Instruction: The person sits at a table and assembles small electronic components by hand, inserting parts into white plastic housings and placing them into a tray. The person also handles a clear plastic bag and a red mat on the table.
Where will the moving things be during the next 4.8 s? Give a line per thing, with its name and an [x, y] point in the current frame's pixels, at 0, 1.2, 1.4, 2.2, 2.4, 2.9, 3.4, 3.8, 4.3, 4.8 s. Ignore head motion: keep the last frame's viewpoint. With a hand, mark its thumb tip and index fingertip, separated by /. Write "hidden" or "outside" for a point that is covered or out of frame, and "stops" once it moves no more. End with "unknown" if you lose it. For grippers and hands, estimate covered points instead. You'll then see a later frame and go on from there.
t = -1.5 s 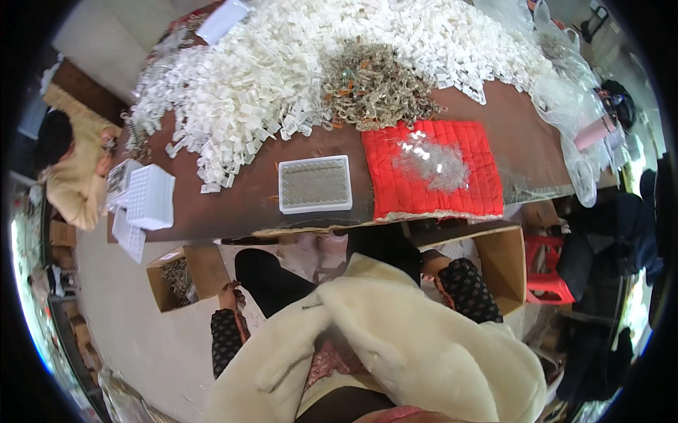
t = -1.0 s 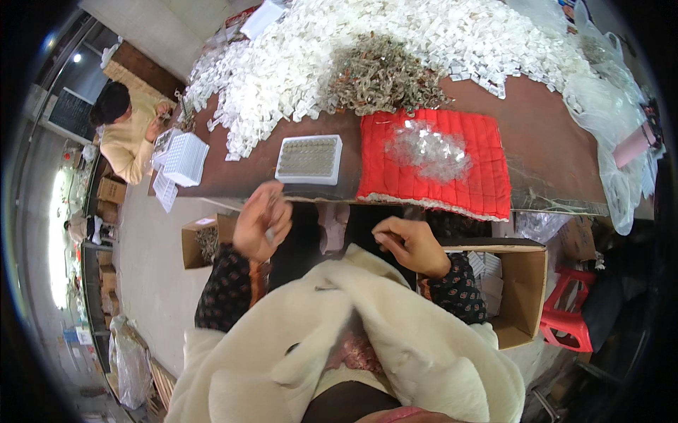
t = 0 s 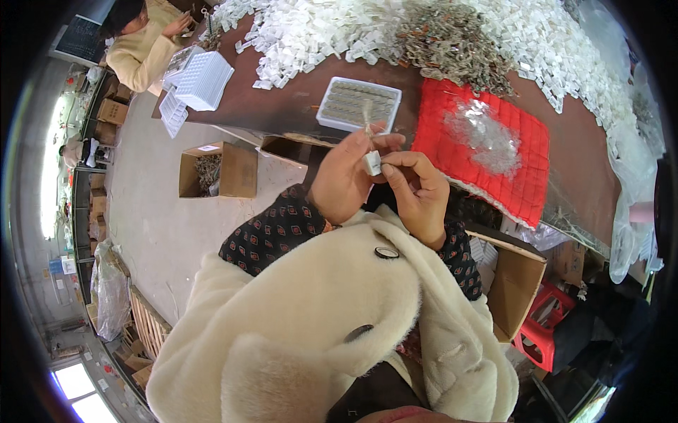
small white plastic housing with wire: [372, 162] [320, 148] [318, 150] [297, 177] [300, 177] [302, 175] [302, 175] [290, 173] [281, 179] [324, 169]
left hand: [356, 130]/[384, 122] [320, 160]/[320, 122] [317, 163]/[322, 143] [294, 178]/[301, 174] [297, 178]/[304, 174] [299, 177]/[305, 173] [301, 177]/[307, 173] [280, 171]/[291, 166] [277, 176]/[285, 177] [312, 159]/[327, 158]
right hand: [382, 173]/[384, 162] [330, 152]/[326, 148] [325, 155]/[321, 151] [302, 177]/[301, 173] [306, 177]/[304, 173] [307, 174]/[306, 170] [307, 175]/[306, 173] [304, 174]/[302, 167] [312, 177]/[313, 155] [331, 166]/[326, 157]

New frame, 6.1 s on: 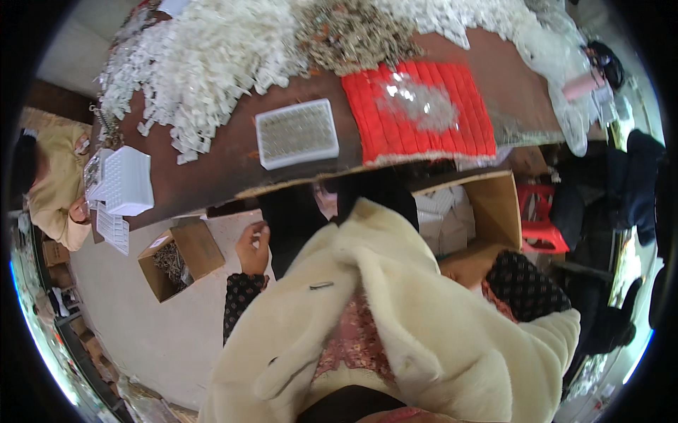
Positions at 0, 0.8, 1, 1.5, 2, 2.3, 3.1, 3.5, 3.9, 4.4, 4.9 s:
tangled pile of silvery wire bundles: [355, 35] [355, 35] [355, 35] [355, 35] [358, 31] [360, 31] [348, 30] [335, 34] [346, 38] [347, 29] [345, 30]
left hand: [265, 230]/[264, 224] [285, 138]/[285, 125] [298, 97]/[296, 90] [311, 85]/[313, 76] [315, 43]/[313, 35] [322, 40]/[319, 31] [285, 19]/[290, 21] outside [289, 3]/[295, 1] [305, 77]/[309, 70] [305, 48]/[304, 44]
right hand: [443, 284]/[441, 284] [450, 269]/[436, 268] [447, 270]/[434, 270] [448, 272]/[437, 274] [456, 273]/[446, 278] [452, 218]/[441, 222] [327, 30]/[326, 18] [336, 10]/[338, 3] outside [358, 61]/[357, 45] [361, 39]/[366, 33]

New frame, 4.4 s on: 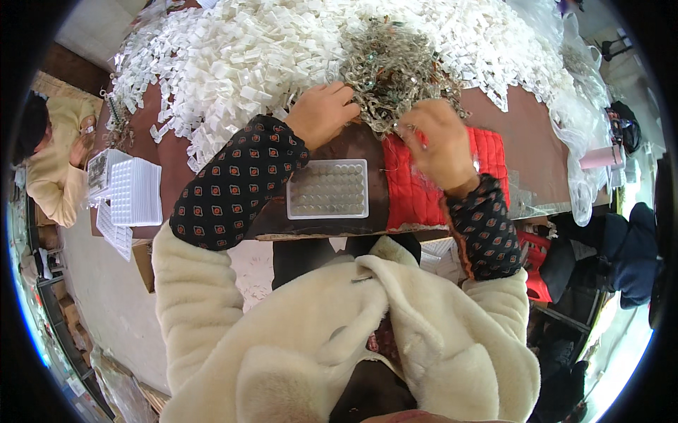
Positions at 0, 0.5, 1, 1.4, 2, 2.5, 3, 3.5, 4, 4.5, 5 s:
tangled pile of silvery wire bundles: [396, 74] [394, 74] [392, 74] [388, 72] [393, 78] [387, 81] [388, 84] stops
green circuit board strip with wires: hidden [397, 121] [411, 69] [401, 69] [391, 31] [380, 38] [376, 41] [375, 44] stops
left hand: [343, 121]/[349, 115] [351, 91]/[350, 86] [314, 31]/[320, 36] [322, 13]/[331, 21] [341, 41]/[341, 34] [358, 70]/[346, 50] [353, 79]/[340, 57] [354, 82]/[339, 60] stops
right hand: [407, 126]/[411, 109] [413, 97]/[419, 91] [438, 57]/[442, 59] [424, 70]/[426, 54] [394, 32]/[391, 41] [392, 41]/[382, 42] [385, 48]/[375, 48] [382, 56]/[374, 54] stops

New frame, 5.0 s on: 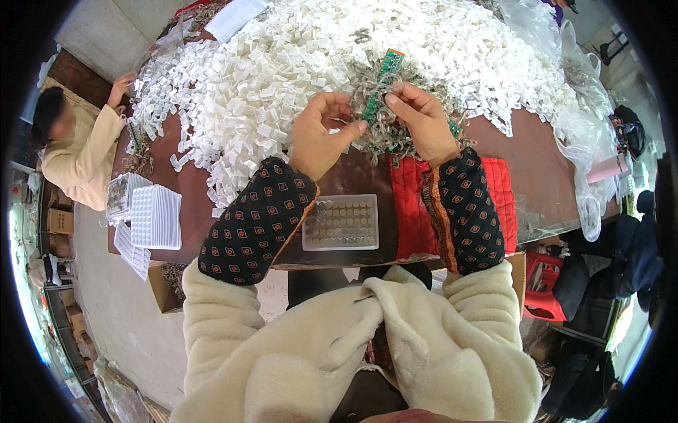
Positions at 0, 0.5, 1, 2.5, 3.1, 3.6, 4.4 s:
tangled pile of silvery wire bundles: [396, 125] [412, 107] [412, 107] [415, 110] [408, 111] [421, 110] [410, 114]
green circuit board strip with wires: [380, 86] [333, 89] [335, 101] [454, 70] [469, 103] hidden hidden
green circuit board strip with wires: [452, 127] [452, 127] [452, 127] [294, 91] [305, 102] [302, 99] [324, 93]
left hand: [360, 123]/[346, 102] [331, 83]/[323, 77] [311, 89]/[314, 91] [297, 91]/[296, 72] [301, 101]/[305, 74] [307, 95]/[312, 64] [320, 109]/[319, 84]
right hand: [387, 98]/[382, 92] [375, 117]/[378, 93] [361, 128]/[366, 107] [461, 85]/[469, 80] [466, 104]/[473, 92] [363, 120]/[363, 92] [410, 85]/[412, 76]

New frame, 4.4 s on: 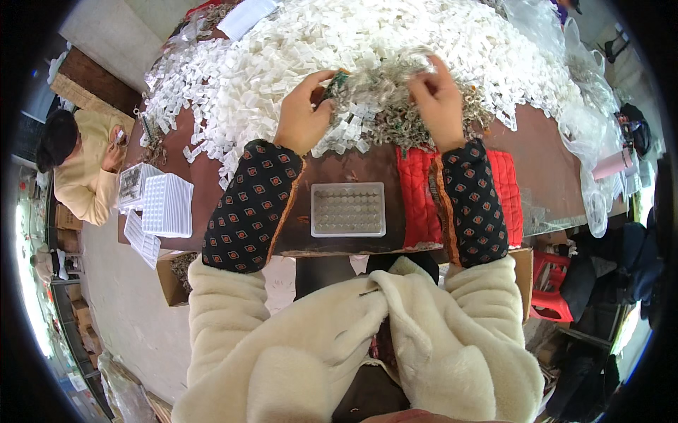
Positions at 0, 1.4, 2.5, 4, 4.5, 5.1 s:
tangled pile of silvery wire bundles: [415, 106] [409, 104] [423, 111] [425, 107] [421, 107] [444, 114]
green circuit board strip with wires: [333, 87] [334, 104] [334, 92] [312, 101] [300, 97] [347, 88]
left hand: [329, 102]/[328, 78] [334, 114]/[340, 95] [325, 99]/[331, 82] [314, 95]/[320, 79] [299, 92]/[307, 72] [341, 84]/[347, 59]
right hand: [414, 79]/[416, 69] [400, 75]/[400, 68] [403, 83]/[407, 72] [410, 70]/[413, 65] [424, 68]/[427, 63] [512, 73]/[513, 67]

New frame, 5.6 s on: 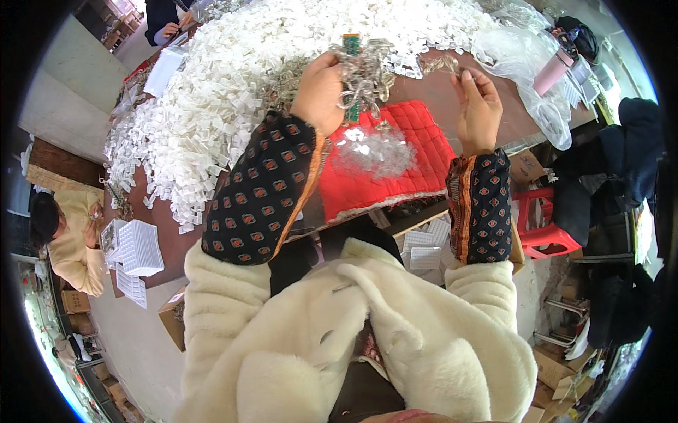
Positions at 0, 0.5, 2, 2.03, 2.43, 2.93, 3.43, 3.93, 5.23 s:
tangled pile of silvery wire bundles: [291, 87] [291, 87] [291, 87] [291, 87] [291, 87] [291, 87] [291, 87] [320, 84] [321, 92]
green circuit board strip with wires: [351, 77] [384, 91] [352, 16] [359, 16] [450, 79] [441, 122] hidden hidden hidden
left hand: [352, 63]/[357, 54] [382, 83]/[384, 74] [221, 40]/[230, 33] [229, 42]/[238, 36] [384, 69]/[388, 69] [411, 114]/[412, 113] [276, 99]/[279, 92] [304, 104]/[287, 80] [315, 95]/[321, 74]
right hand: [463, 74]/[464, 69] [376, 107]/[381, 90] [371, 29]/[371, 19] [377, 30]/[378, 20] [467, 78]/[461, 72] [460, 111]/[463, 107] [400, 82]/[401, 79] [379, 78]/[385, 74] [403, 79]/[401, 72]

